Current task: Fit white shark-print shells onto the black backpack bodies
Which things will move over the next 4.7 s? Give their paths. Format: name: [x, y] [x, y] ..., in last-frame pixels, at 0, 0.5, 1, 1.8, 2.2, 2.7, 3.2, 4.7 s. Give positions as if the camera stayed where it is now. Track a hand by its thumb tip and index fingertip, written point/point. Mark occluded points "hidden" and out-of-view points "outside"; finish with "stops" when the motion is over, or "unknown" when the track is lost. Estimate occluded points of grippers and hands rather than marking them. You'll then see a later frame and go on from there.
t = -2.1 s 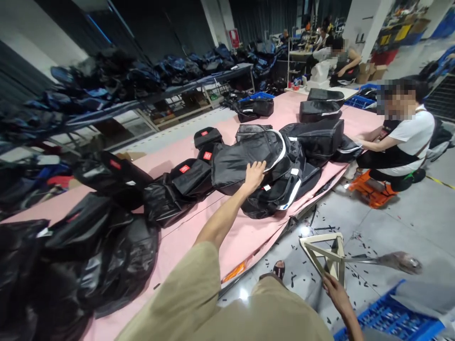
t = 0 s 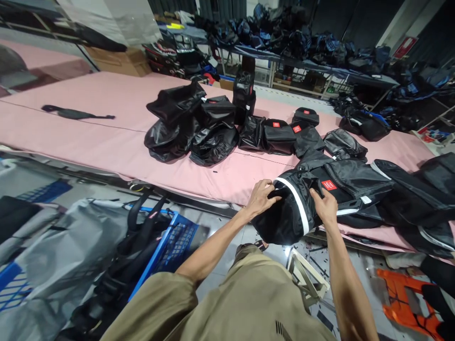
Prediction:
white New York backpack with black lining: [286, 208] [303, 198] [287, 206] [292, 202] [316, 252] [339, 304] [381, 329] [390, 314]
left hand: [280, 198]/[277, 191] [297, 202]/[301, 195] [253, 227]/[263, 227] [285, 232]/[285, 231] [287, 261]/[288, 262] [298, 297]/[304, 301] [386, 324]/outside [419, 304]/[394, 278]
right hand: [312, 189]/[314, 191] [320, 179]/[324, 183] [316, 172]/[320, 174] [302, 212]/[308, 196] [350, 261]/[347, 265] outside outside outside

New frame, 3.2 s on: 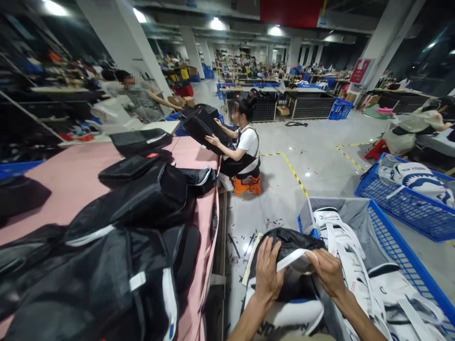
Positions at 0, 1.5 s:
white New York backpack with black lining: [286, 284] [269, 250]
left hand: [278, 263]/[280, 242] [255, 229]/[243, 238]
right hand: [310, 255]/[308, 263] [286, 225]/[293, 242]

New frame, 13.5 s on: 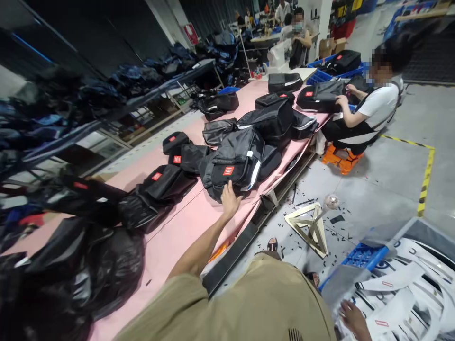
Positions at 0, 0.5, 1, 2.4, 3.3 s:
white New York backpack with black lining: [233, 163] [228, 162] [187, 170] [229, 189] [312, 221]
left hand: [241, 196]/[230, 182] [220, 183]/[227, 178] [190, 189]/[186, 174] [221, 227]/[227, 218] [314, 197]/[328, 183]

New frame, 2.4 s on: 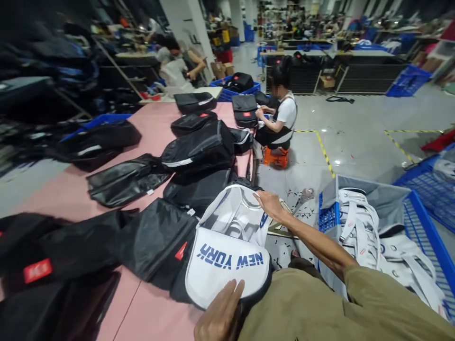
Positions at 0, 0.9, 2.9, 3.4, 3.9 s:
white New York backpack with black lining: [213, 248] [313, 218] hidden [317, 203] [313, 219]
left hand: [232, 305]/[241, 285] [298, 198]/[304, 181] unknown
right hand: [254, 196]/[255, 197] [330, 194]/[326, 199] unknown

